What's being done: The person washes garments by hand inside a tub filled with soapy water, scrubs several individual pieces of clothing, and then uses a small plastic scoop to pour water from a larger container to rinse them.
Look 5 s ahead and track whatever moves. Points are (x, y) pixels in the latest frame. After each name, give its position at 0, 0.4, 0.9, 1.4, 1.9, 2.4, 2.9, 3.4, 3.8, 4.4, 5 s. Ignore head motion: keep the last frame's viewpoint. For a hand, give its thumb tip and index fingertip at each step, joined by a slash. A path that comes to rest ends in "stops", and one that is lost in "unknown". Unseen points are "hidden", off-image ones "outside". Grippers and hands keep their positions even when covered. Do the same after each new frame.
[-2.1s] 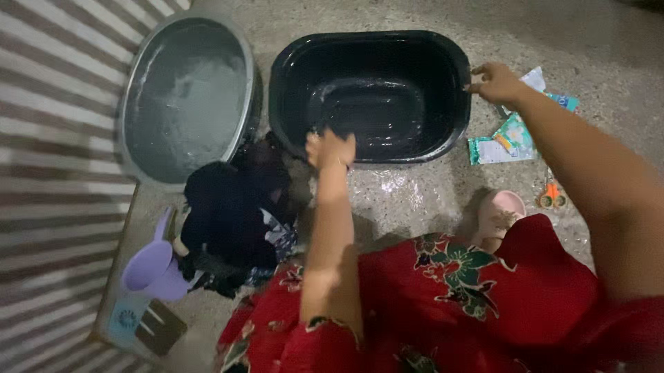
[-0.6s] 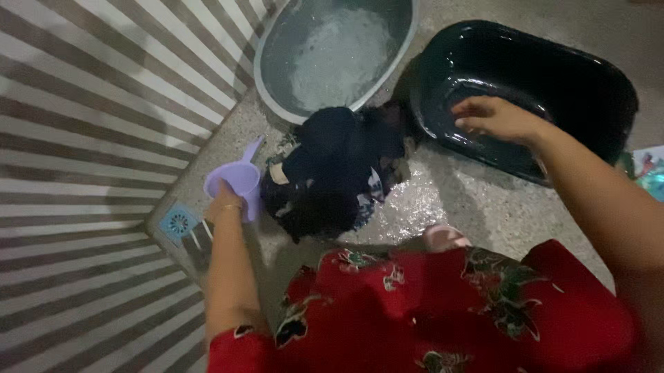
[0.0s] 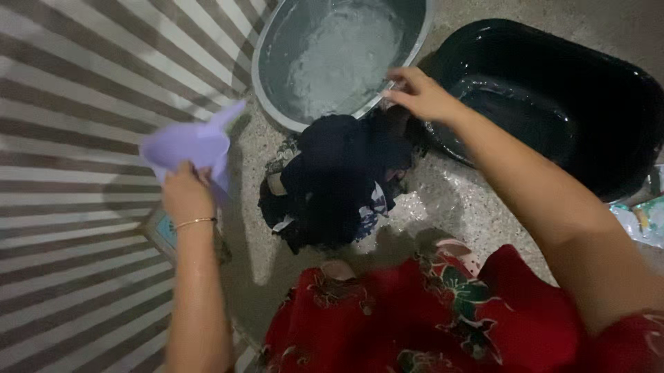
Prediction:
purple plastic scoop: (187, 151) (366, 49) (362, 48) (371, 69) (362, 97) (356, 67) (359, 90) (364, 52) (352, 82) (370, 51) (370, 51)
navy blue garment: (334, 153) (334, 153) (329, 163) (326, 161) (317, 171) (353, 156) (323, 166) (328, 166) (335, 161) (381, 142) (406, 111)
left hand: (209, 168)/(197, 169) (334, 92)/(333, 77) (378, 170)/(366, 150) (387, 166)/(370, 138) (389, 177)/(366, 135) (356, 159)/(345, 127) (374, 157)/(339, 137) (373, 158)/(350, 130) (368, 158)/(334, 131) (384, 154)/(363, 113) (413, 170)/(387, 134)
right hand: (386, 93)/(392, 68) (384, 91)/(395, 73) (381, 87)/(386, 60) (374, 122)/(380, 103) (393, 134)/(408, 117) (375, 101)/(377, 77) (415, 145)/(412, 123) (394, 96)/(389, 69) (406, 129)/(396, 98) (397, 178)/(385, 108) (408, 135)/(396, 120)

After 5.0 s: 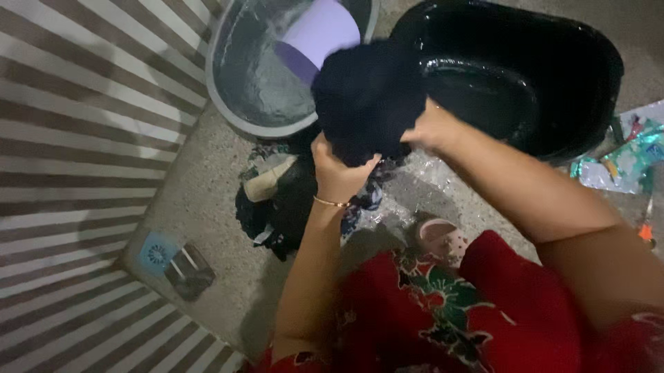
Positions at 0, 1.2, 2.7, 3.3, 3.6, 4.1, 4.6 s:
purple plastic scoop: (316, 37) (316, 37) (319, 50) (299, 56) (320, 72) (346, 78) (333, 31)
navy blue garment: (368, 98) (313, 120) hidden hidden hidden hidden hidden
dark checked and blue-panelled clothes: hidden (305, 201) (304, 181) (321, 169) (349, 161) (343, 171) (317, 171)
left hand: (383, 157)/(350, 124) (400, 133)/(362, 104) (334, 201)/(299, 160) (308, 149)/(294, 146) (383, 171)/(347, 142) (369, 159)/(370, 134) (296, 162)/(284, 154)
right hand: (371, 122)/(356, 109) (375, 97)/(344, 114) (346, 118)/(360, 91) (341, 102)/(339, 84) (377, 118)/(364, 89) (411, 129)/(397, 98) (375, 83)/(368, 43)

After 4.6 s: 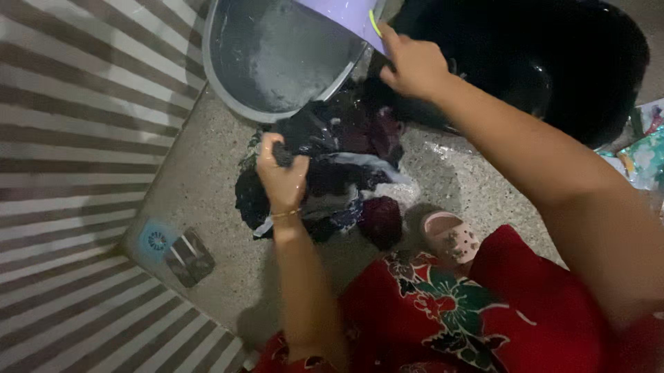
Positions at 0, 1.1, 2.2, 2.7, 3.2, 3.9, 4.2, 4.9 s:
purple plastic scoop: (342, 12) (311, 67) (336, 32) (336, 32) (336, 32) (336, 32) (336, 32) (326, 18)
dark checked and blue-panelled clothes: (322, 166) (319, 153) (376, 127) (375, 116) (418, 118) (534, 37) (505, 48) (505, 48)
maroon garment: (381, 221) (381, 221) (381, 221) (381, 221) (381, 221) (381, 221) (380, 226) (383, 151)
left hand: (299, 154)/(287, 146) (345, 153)/(335, 134) (381, 153)/(361, 120) (378, 137)/(362, 121) (408, 108)/(380, 101) (419, 169)/(400, 141) (396, 223)/(404, 201) (398, 167)/(392, 140)
right hand: (384, 71)/(379, 27) (400, 116)/(372, 83) (362, 134)/(357, 97) (388, 112)/(370, 105) (419, 107)/(388, 111) (525, 45)/(495, 57) (409, 72)/(411, 66) (364, 57)/(359, 26)

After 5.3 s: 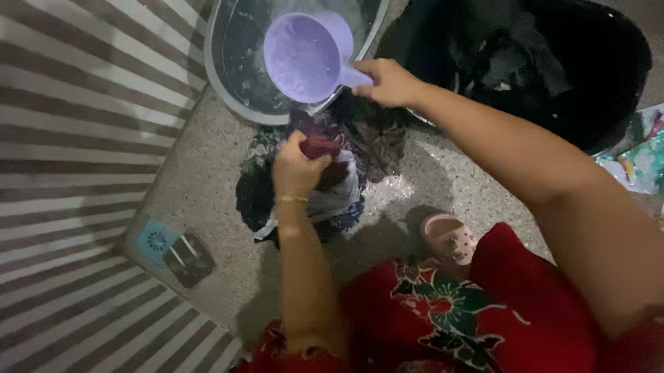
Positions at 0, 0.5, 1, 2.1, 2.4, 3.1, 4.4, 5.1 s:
purple plastic scoop: (308, 56) (308, 93) (307, 55) (307, 55) (307, 55) (302, 49) (295, 45) (315, 72)
maroon garment: (324, 155) (320, 152) (364, 162) (520, 54) (548, 34) (491, 69) stops
olive green garment: (380, 140) (380, 140) hidden hidden (382, 133) (371, 130) (314, 151) (307, 147)
left hand: (334, 156)/(317, 143) (342, 156)/(322, 147) (373, 177)/(352, 137) (514, 97)/(458, 17) (383, 127)/(366, 115) (384, 163)/(373, 145) (350, 164)/(316, 139) (349, 172)/(313, 141)
right hand: (355, 93)/(347, 67) (375, 131)/(360, 100) (365, 101)/(338, 111) (526, 19)/(496, 41) (584, 33)/(599, 57) (356, 91)/(366, 68) (369, 70)/(350, 43) (396, 110)/(372, 80)

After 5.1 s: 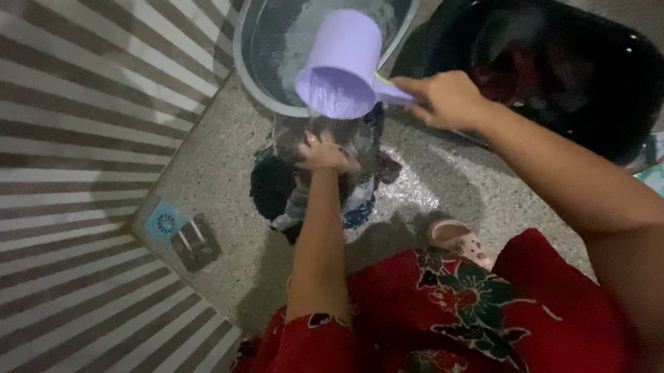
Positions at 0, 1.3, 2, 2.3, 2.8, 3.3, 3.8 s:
purple plastic scoop: (340, 66) (322, 24) (322, 24) (322, 24) (322, 24) (321, 38) (306, 54)
black plastic tub: (545, 77) (545, 77) (545, 77) (545, 77) (534, 90) (510, 88) (510, 88)
olive green garment: (324, 140) (430, 145) (490, 153) (484, 161) (539, 125) stops
black garment: (272, 184) (272, 184) (272, 184) (272, 184) (272, 184) (282, 181) (292, 172)
left hand: (359, 170)/(327, 137) (415, 161)/(383, 131) (431, 157)/(421, 145) (417, 144)/(415, 139) (413, 184)/(377, 132) (317, 203)/(287, 178) (337, 162)/(317, 148)
right hand: (414, 110)/(393, 79) (427, 73)/(388, 87) (452, 102)/(414, 116) (459, 93)/(429, 109) (584, 48)/(633, 37) (336, 77)/(350, 60) (370, 88)/(362, 69)

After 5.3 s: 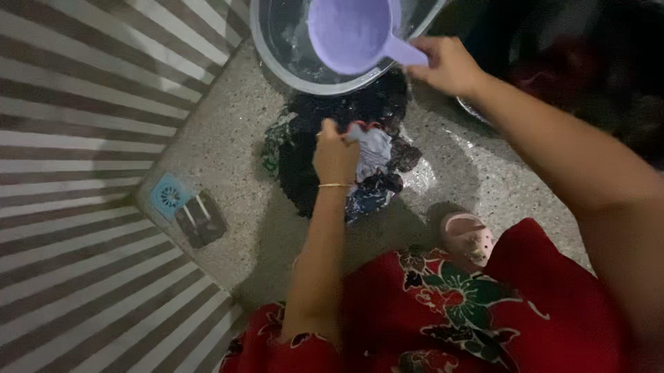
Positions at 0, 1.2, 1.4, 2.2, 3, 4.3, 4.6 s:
purple plastic scoop: (353, 31) (388, 56) (369, 13) (396, 46) (390, 4) outside outside
black garment: (306, 166) (321, 176) (315, 176) (342, 182) (356, 152) (434, 86) (427, 109)
light grey garment with orange trim: (369, 147) (410, 152) (414, 147) stops
left hand: (361, 135)/(345, 134) (391, 136)/(361, 116) (385, 154)/(353, 126) (369, 184)/(336, 163) (408, 163)/(373, 102) (400, 114)/(409, 104) (396, 104)/(412, 102)
right hand: (409, 69)/(406, 45) (469, 102)/(467, 80) (438, 55)/(433, 30) (463, 90)/(461, 56) (450, 68)/(445, 29) (448, 67)/outside (437, 112)/(453, 60)

